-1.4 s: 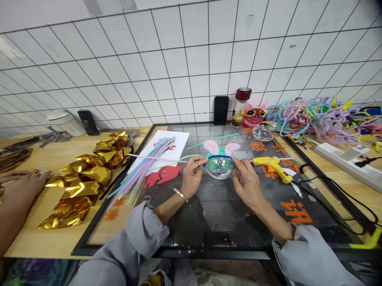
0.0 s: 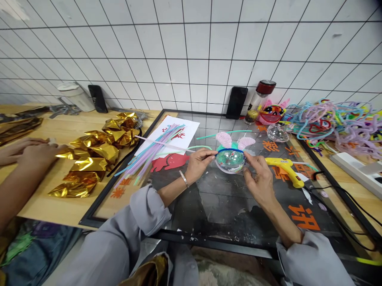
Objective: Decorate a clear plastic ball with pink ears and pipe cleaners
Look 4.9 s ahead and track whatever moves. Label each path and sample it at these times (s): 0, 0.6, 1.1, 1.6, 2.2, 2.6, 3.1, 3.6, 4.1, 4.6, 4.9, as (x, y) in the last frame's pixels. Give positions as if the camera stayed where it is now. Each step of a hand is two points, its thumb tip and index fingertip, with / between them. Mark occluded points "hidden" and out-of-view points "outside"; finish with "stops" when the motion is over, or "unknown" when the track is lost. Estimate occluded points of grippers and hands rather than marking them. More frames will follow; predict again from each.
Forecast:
left hand: (216, 156)/(218, 154) (215, 157)/(218, 155) (213, 158)/(218, 156) (213, 161)/(227, 152) (213, 162)/(227, 154) (213, 162)/(229, 155) (213, 163)/(226, 155) (212, 163)/(224, 156) (210, 162)/(222, 157) (210, 163)/(220, 160) (210, 162)/(218, 161)
right hand: (247, 168)/(241, 151) (246, 168)/(242, 151) (246, 169)/(241, 151) (246, 170)/(240, 153) (248, 171)/(238, 153) stops

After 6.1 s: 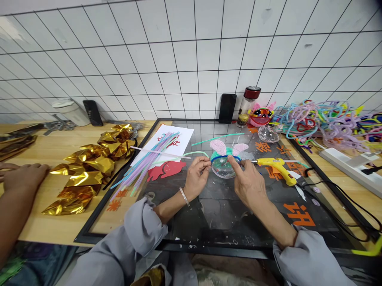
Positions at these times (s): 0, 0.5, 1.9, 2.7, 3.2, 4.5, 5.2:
left hand: (209, 167)/(212, 166) (209, 169)/(214, 155) (208, 169)/(224, 159) stops
right hand: (241, 173)/(228, 157) (240, 173)/(228, 158) (242, 175)/(236, 159) (242, 176)/(232, 160) stops

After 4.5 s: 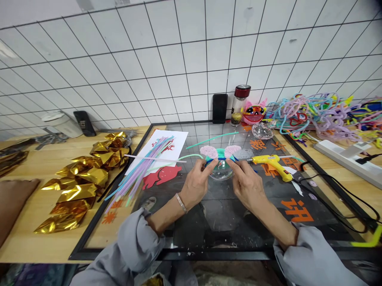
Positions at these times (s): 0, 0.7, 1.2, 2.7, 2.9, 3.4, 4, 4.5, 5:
right hand: (238, 174)/(227, 161) (236, 174)/(226, 160) (234, 176)/(227, 160) (240, 169)/(234, 170) (241, 170)/(236, 169) (241, 171)/(230, 160) (242, 172)/(232, 159) (243, 171)/(231, 160) (238, 170)/(224, 160)

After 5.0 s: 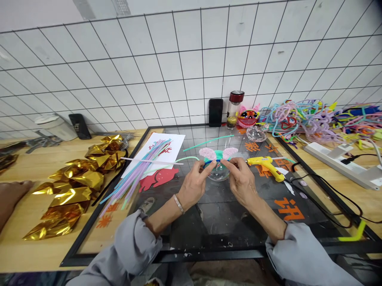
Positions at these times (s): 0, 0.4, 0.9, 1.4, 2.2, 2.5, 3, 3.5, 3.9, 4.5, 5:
left hand: (202, 176)/(216, 162) (201, 176)/(216, 161) (202, 175)/(216, 161) (202, 176)/(215, 162) (199, 177)/(210, 160) (199, 176)/(209, 162) (201, 177)/(209, 165) (201, 176)/(206, 167) (202, 166)/(206, 172) (206, 165)/(204, 170) (205, 167)/(206, 161)

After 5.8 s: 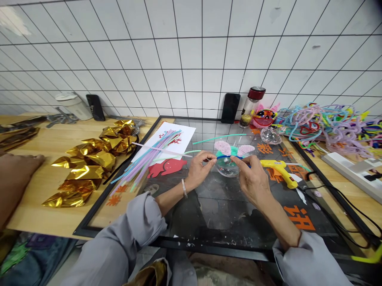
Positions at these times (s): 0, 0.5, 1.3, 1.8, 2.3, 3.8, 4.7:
clear plastic ball with pink ears and green wrapping: (229, 162) (231, 162) (231, 161) (230, 166) (231, 167) (229, 172) (226, 169)
dark blue pipe cleaner: (228, 156) (229, 157) (230, 157) (233, 159) (235, 161) (235, 158) (228, 154)
left hand: (216, 159)/(216, 162) (218, 161)/(218, 165) (222, 160)/(223, 149) (223, 166)/(225, 155) (225, 168)/(223, 155) (227, 173)/(225, 159) (222, 168)/(221, 158)
right hand: (244, 169)/(231, 158) (245, 169)/(232, 157) (244, 167)/(233, 156) (245, 169)/(244, 160) (247, 168)/(244, 161) (253, 166)/(252, 173) (254, 166)/(248, 162)

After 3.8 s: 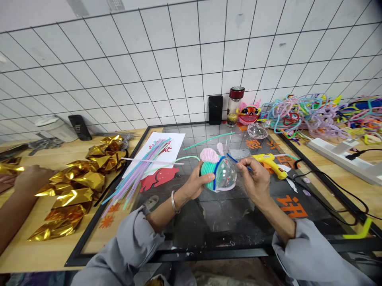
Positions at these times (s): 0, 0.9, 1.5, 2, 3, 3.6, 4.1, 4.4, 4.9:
clear plastic ball with pink ears and green wrapping: (219, 172) (216, 170) (214, 175) (214, 178) (215, 180) (215, 180) (215, 178) (212, 175) (212, 176)
dark blue pipe cleaner: (223, 158) (216, 156) (217, 163) (217, 165) (218, 167) (217, 168) (216, 165) stops
left hand: (215, 175)/(214, 160) (211, 170)/(211, 160) (213, 171)/(215, 163) (215, 169)/(216, 165) (219, 175)/(218, 162) (219, 172)/(218, 169) (216, 169)/(214, 171) (215, 167)/(212, 164) (218, 170)/(210, 164)
right hand: (240, 164)/(241, 170) (240, 164)/(234, 161) (223, 173)/(214, 166) (223, 174)/(213, 170) (225, 175)/(215, 170) (223, 176)/(215, 169) (226, 181)/(218, 171) (222, 185)/(212, 180) (221, 184)/(214, 183)

